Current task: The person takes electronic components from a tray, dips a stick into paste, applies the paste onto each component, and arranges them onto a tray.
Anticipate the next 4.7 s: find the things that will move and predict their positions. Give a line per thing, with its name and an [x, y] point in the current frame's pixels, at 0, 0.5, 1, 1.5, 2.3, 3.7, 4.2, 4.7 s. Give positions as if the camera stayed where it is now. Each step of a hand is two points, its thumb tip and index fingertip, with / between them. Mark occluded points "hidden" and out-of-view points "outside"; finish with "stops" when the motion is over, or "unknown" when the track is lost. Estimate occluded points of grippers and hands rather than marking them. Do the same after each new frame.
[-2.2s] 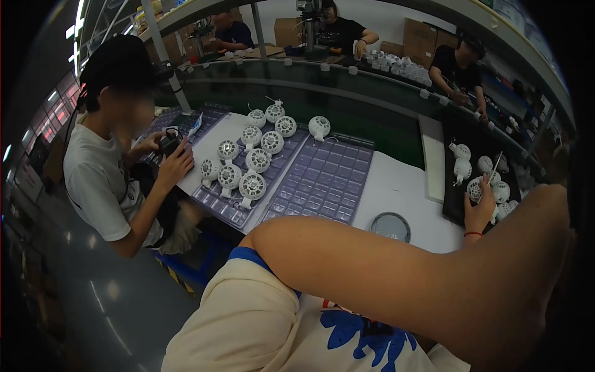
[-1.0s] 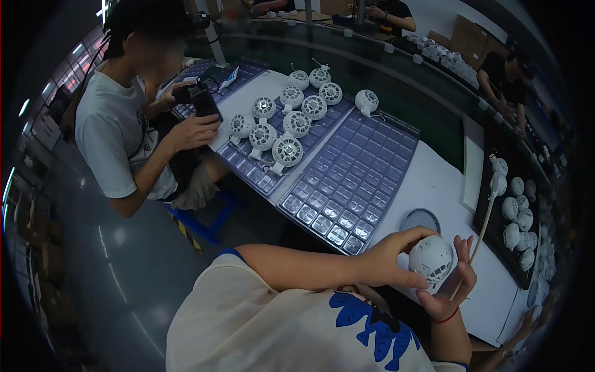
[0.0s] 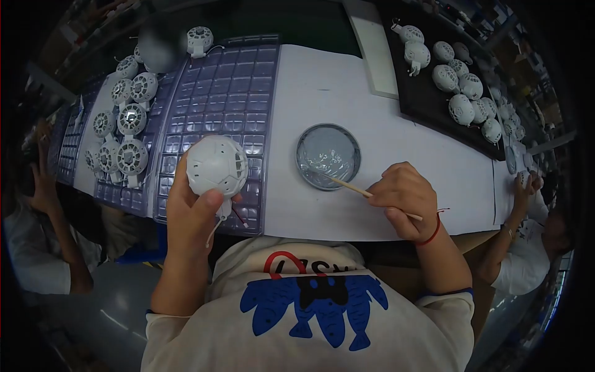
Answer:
wooden-handled paste brush: [358, 190] [363, 180] [339, 200] [367, 214] [423, 133] [434, 135] [382, 192] [377, 197]
white round fan component: [217, 166] [237, 161] [292, 164] [310, 166] [231, 30] [231, 35] stops
white round fan component: hidden hidden hidden hidden hidden [363, 237] [249, 188] [244, 150]
left hand: [218, 193]/[213, 145] [260, 192]/[231, 135] [306, 194]/[294, 132] [324, 198]/[312, 134] [241, 40]/[220, 19] [343, 317]/[382, 164] [208, 182]/[270, 153] [246, 181]/[248, 133]
right hand: [381, 208]/[374, 203] [398, 175]/[379, 181] [365, 236]/[363, 237] [395, 249]/[387, 243] [425, 187]/[421, 180] [401, 285]/[435, 211] [404, 209]/[389, 202] [400, 204]/[386, 203]

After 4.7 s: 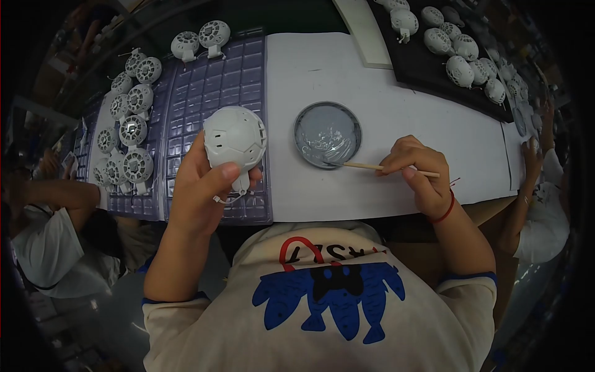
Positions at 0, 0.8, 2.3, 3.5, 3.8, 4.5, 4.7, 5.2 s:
wooden-handled paste brush: [379, 168] [373, 138] outside [376, 157] [373, 166] [389, 135] [384, 138] [361, 180]
white round fan component: [234, 139] [279, 160] [251, 24] stops
white round fan component: [403, 22] [403, 22] [405, 19] [242, 129] [244, 135] [268, 143] [283, 143] [299, 139]
left hand: [236, 167]/[238, 123] [296, 194]/[273, 140] [260, 33]/[229, 14] [246, 140]/[245, 116] [247, 150]/[243, 120] [285, 168]/[267, 121] [300, 173]/[285, 125] [310, 174]/[294, 113]
right hand: [404, 174]/[389, 174] [407, 184]/[395, 175] [420, 43]/[411, 14] [400, 169]/[386, 166] [395, 172]/[380, 173] [410, 153]/[398, 148] [412, 164]/[400, 164] [394, 212]/[383, 204]

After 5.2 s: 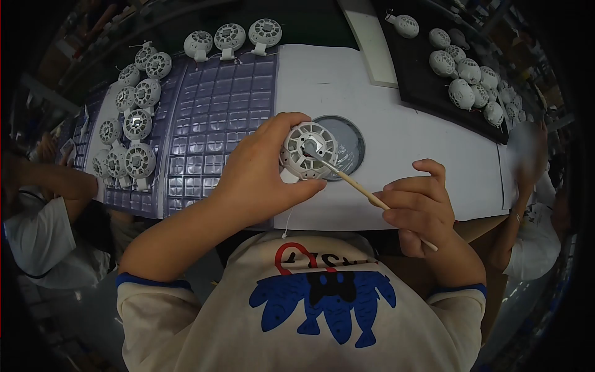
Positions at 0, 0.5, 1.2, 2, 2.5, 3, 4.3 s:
wooden-handled paste brush: [366, 193] [420, 84] [473, 52] [432, 112] [371, 180] [374, 167] [371, 189]
white round fan component: [310, 151] [285, 134] [185, 68] stops
white round fan component: [461, 93] [461, 93] [457, 91] [299, 131] [201, 132] [237, 135] [298, 163]
left hand: [317, 184]/[306, 125] [299, 168]/[287, 106] [192, 81]/[166, 63] [292, 152]/[291, 99] [157, 131]/[218, 111] [204, 124]/[242, 120] [306, 187]/[303, 146]
right hand: [395, 225]/[385, 217] [429, 122]/[419, 115] [456, 92]/[461, 71] [427, 173]/[415, 144] [393, 190]/[378, 186] [404, 164]/[384, 169] [397, 235]/[382, 236]

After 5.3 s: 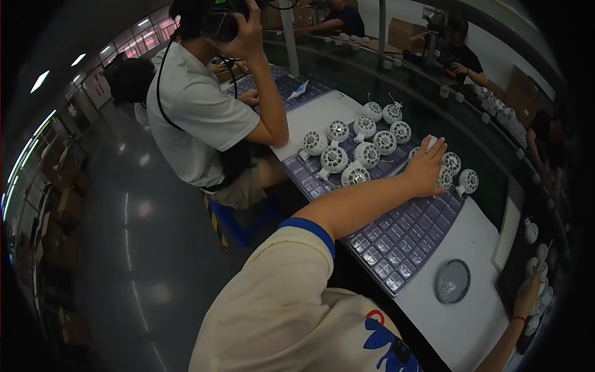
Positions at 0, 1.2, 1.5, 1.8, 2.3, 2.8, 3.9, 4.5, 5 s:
wooden-handled paste brush: [543, 262] [465, 312] [463, 313] [468, 309] [485, 299] [460, 303] [504, 293] [545, 276] [511, 273]
white round fan component: [431, 149] [443, 179] stops
white round fan component: [535, 269] [464, 228] [462, 236] [456, 241] [461, 254] [464, 266] [453, 228] [464, 199] [468, 202]
white round fan component: hidden hidden hidden hidden hidden [527, 278] [527, 278] [528, 288] [491, 287]
left hand: [440, 192]/[439, 159] [446, 198]/[458, 217] [450, 220]/[453, 225] [448, 239]/[445, 235] [448, 230]/[461, 250] [451, 238]/[470, 268] [447, 245]/[455, 211] [458, 209]/[464, 177] [461, 302]/[494, 274]
right hand: [528, 288]/[538, 265] [470, 324]/[465, 318] [469, 323]/[463, 317] [478, 319]/[472, 313] [478, 322]/[479, 311] [456, 326]/[455, 321] [497, 326]/[493, 317] [520, 293]/[536, 280] [470, 306]/[503, 280]

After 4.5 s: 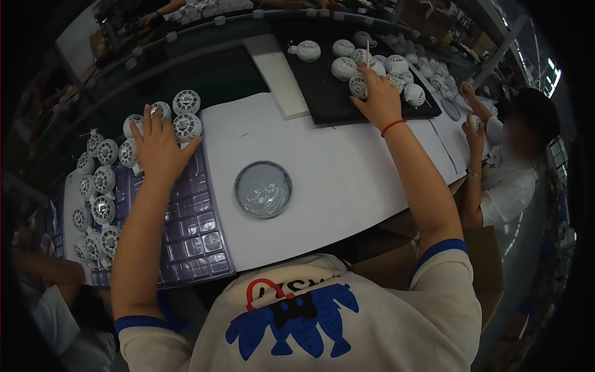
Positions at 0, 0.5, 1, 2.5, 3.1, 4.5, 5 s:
wooden-handled paste brush: [368, 58] [280, 131] [306, 198] [275, 227] [310, 106] [302, 197] [303, 200]
white round fan component: [360, 86] [258, 194] [184, 204] [225, 211] [154, 190] [130, 183] [130, 183]
white round fan component: hidden hidden hidden hidden hidden [190, 226] [182, 217]
left hand: [192, 140]/[165, 114] [272, 217]/[254, 166] [210, 224]/[185, 182] [250, 230]/[226, 195] [169, 204]/[142, 180] [146, 215]/[205, 204] [155, 224]/[192, 203]
right hand: [358, 98]/[361, 72] [279, 219]/[279, 149] [329, 197]/[315, 203] [311, 241]/[295, 245] [327, 144]/[313, 134] [330, 190]/[313, 200] [321, 192]/[309, 203]

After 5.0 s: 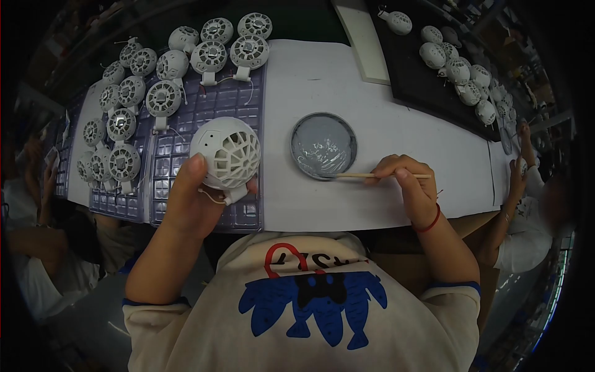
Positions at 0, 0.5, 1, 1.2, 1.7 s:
wooden-handled paste brush: [372, 176] [383, 146] [343, 197] [357, 200] [419, 178]
white round fan component: [225, 153] [246, 153] [288, 158] [295, 159] [223, 102]
left hand: [187, 154]/[241, 138] [262, 179]/[244, 126] [295, 191]/[283, 127] [302, 191]/[289, 128] [239, 124]/[212, 84]
right hand: [396, 175]/[376, 181] [408, 163]/[389, 158] [373, 225]/[359, 223] [387, 226]/[374, 223] [416, 228]/[409, 232]

